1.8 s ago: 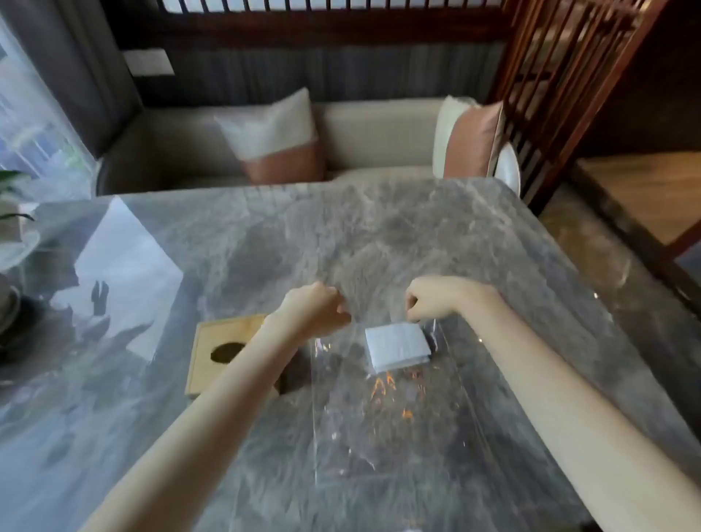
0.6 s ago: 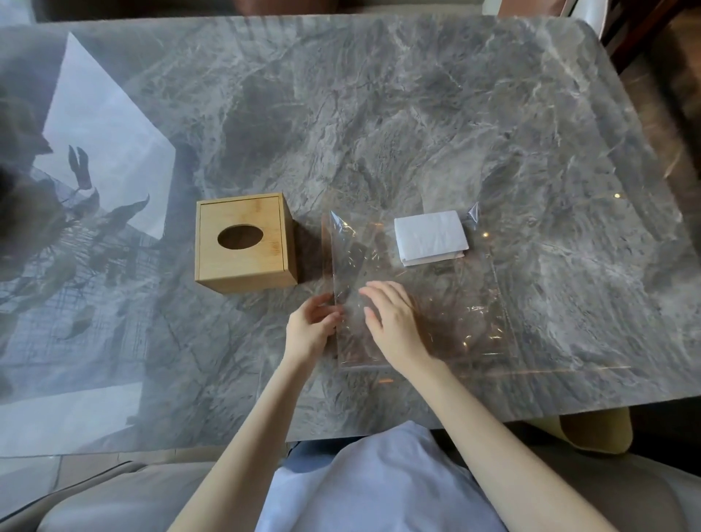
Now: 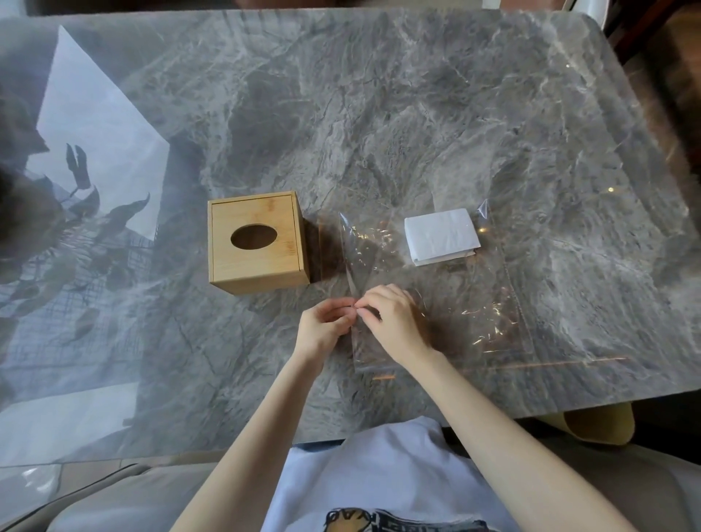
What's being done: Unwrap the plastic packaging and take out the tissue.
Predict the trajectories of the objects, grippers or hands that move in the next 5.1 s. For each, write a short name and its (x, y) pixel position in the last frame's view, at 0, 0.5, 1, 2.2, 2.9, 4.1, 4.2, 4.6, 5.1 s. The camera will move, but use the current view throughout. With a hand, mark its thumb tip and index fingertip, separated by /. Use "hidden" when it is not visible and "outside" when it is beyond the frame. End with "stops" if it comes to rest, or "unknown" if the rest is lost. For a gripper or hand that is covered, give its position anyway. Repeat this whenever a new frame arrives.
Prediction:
clear plastic bag: (434, 285) (432, 285) (429, 286) (424, 299) (425, 296) (437, 304) (436, 302) (435, 300) (436, 307)
left hand: (354, 316)/(355, 304) (353, 317)/(357, 304) (351, 289)/(355, 296) (377, 355)/(383, 327) (390, 311)/(393, 281) (451, 351)/(451, 310) (451, 350)/(451, 311) (450, 343)/(447, 307) (462, 333)/(450, 313)
right hand: (361, 311)/(358, 308) (356, 304)/(355, 306) (358, 301)/(362, 305) (408, 337)/(404, 341) (404, 313)/(404, 321) (461, 357)/(456, 362) (472, 337)/(468, 346) (473, 326)/(473, 329) (500, 363)/(497, 366)

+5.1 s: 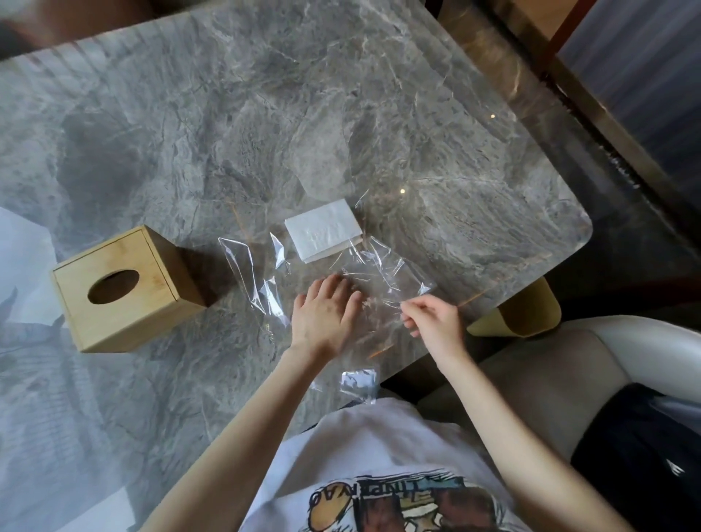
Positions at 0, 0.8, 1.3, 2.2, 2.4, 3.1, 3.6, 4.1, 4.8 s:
clear plastic bag: (331, 280) (340, 286) (343, 292) (343, 296) (333, 291) (321, 282) (310, 275) (317, 270) (314, 262)
white folded tissue stack: (323, 230) (323, 230) (323, 230) (323, 230) (323, 230) (323, 230) (323, 230) (323, 230) (300, 187)
left hand: (358, 293)/(350, 280) (371, 278)/(361, 266) (378, 286)/(375, 248) (365, 271)/(363, 227) (351, 280)/(346, 240) (297, 296)/(269, 261) (253, 249)/(249, 242) (219, 211)/(201, 209) (219, 210)/(221, 208)
right hand: (404, 305)/(401, 309) (403, 301)/(402, 300) (434, 334)/(435, 333) (467, 329)/(476, 319) (436, 291)/(436, 279) (358, 282)/(354, 245) (356, 215)/(348, 213) (328, 169)/(337, 173) (338, 164)/(340, 157)

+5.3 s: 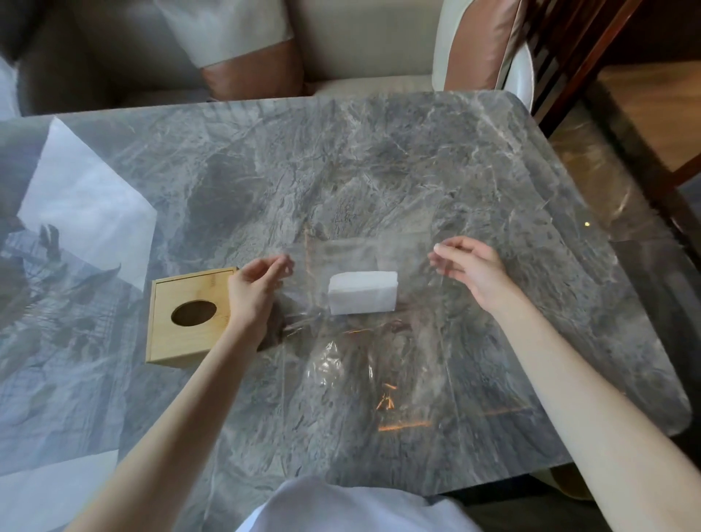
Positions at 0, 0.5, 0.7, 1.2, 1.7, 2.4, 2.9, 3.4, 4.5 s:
clear plastic bag: (365, 335) (354, 321) (357, 315) (358, 310) (366, 307) (360, 317) (365, 308) (368, 322) (362, 325)
white folded tissue stack: (363, 293) (353, 269) (351, 259) (358, 267) (362, 314) (356, 301) (366, 319) (369, 331) (366, 328)
left hand: (287, 257)/(290, 260) (279, 234)/(287, 236) (296, 262)/(300, 257) (298, 264)/(303, 264) (283, 273)/(289, 271) (295, 305)/(294, 304) (297, 306)/(301, 310) (302, 303)/(299, 297) (249, 359)/(247, 371)
right hand: (434, 250)/(438, 249) (430, 222)/(420, 232) (408, 259)/(407, 254) (426, 254)/(425, 251) (442, 249)/(434, 244) (407, 268)/(414, 265) (434, 275)/(429, 272) (434, 273)/(432, 277) (389, 329)/(388, 305)

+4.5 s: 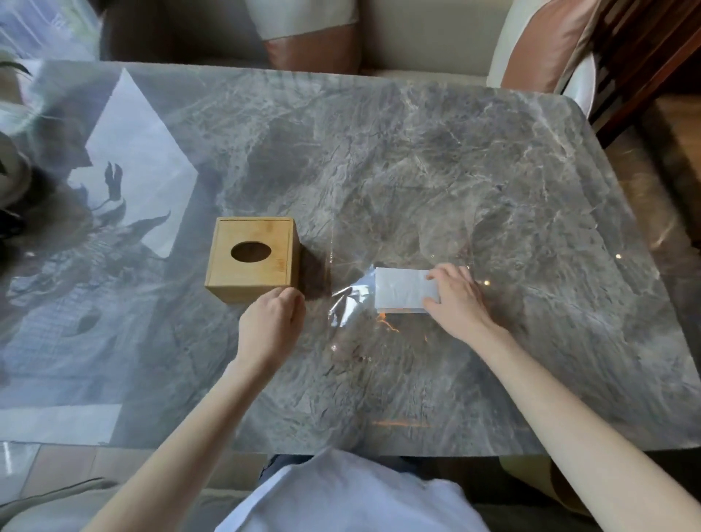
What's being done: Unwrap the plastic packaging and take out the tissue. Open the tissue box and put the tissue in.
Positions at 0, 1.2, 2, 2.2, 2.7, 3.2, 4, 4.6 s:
clear plastic bag: (400, 291) (408, 269) (408, 269) (408, 269) (408, 269) (408, 269) (405, 273) (398, 267)
left hand: (298, 298)/(294, 310) (228, 279)/(231, 231) (218, 172)/(213, 213) (224, 171)/(214, 211) (300, 252)/(302, 213) (386, 345)/(402, 294) (411, 308)/(418, 285) (387, 263)/(384, 250)
right hand: (427, 296)/(428, 276) (273, 281)/(291, 261) (270, 172)/(281, 203) (271, 172)/(281, 205) (345, 254)/(355, 239) (426, 354)/(438, 327) (420, 312)/(443, 310) (396, 295)/(422, 298)

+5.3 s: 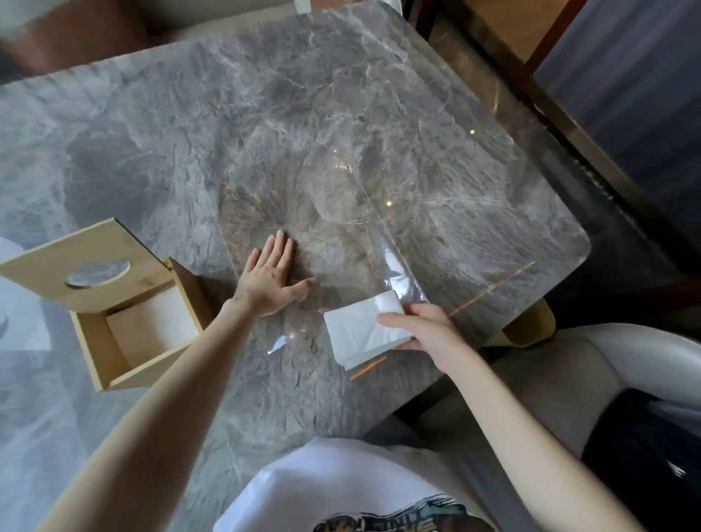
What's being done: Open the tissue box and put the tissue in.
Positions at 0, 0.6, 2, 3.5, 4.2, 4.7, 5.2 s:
clear plastic bag: (318, 258) (309, 225) stops
white folded tissue stack: (366, 328) (335, 286) (123, 326) (155, 324) (154, 329) (143, 328) (143, 328)
wooden tissue box: (137, 320) (137, 320) (137, 320) (137, 320) (142, 325) (117, 332) (124, 335)
left hand: (317, 280)/(289, 237) (261, 251)/(319, 276) (94, 322)/(95, 338) (145, 350)/(122, 312) (139, 356)/(116, 331) (36, 304)/outside (25, 301)/(34, 285)
right hand: (378, 319)/(379, 314) (351, 273)/(345, 269) (153, 300)/(172, 307) (189, 326)/(171, 280) (173, 346)/(179, 293) (111, 238)/(89, 191) (150, 270)/(121, 257)

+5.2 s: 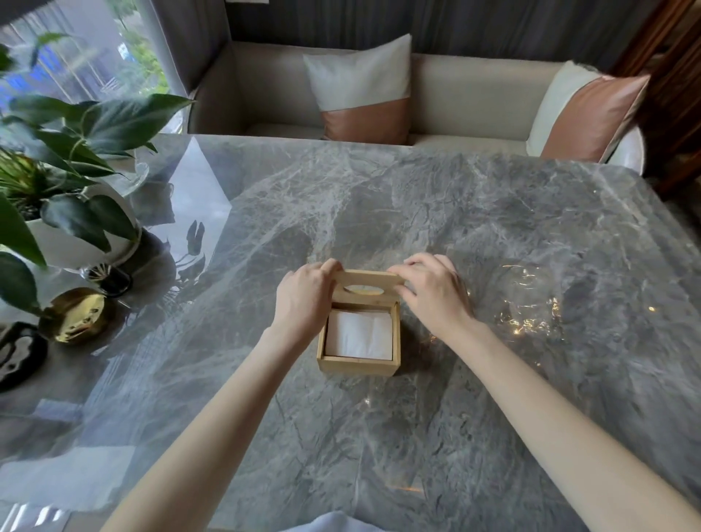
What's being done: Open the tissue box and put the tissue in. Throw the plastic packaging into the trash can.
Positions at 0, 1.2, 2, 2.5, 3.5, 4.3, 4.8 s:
clear plastic bag: (509, 313) (509, 313) (497, 343) (499, 355) (534, 373) (554, 356) (567, 363)
left hand: (331, 276)/(336, 268) (412, 338)/(398, 353) (442, 354)/(422, 327) (441, 350)/(427, 331) (460, 346)/(445, 316) (547, 324)/(545, 313) (526, 329)/(536, 346)
right hand: (401, 295)/(394, 278) (459, 331)/(454, 329) (562, 371)/(576, 355) (559, 357)/(567, 354) (607, 347)/(619, 326) (579, 356)/(565, 331) (620, 347)/(627, 343)

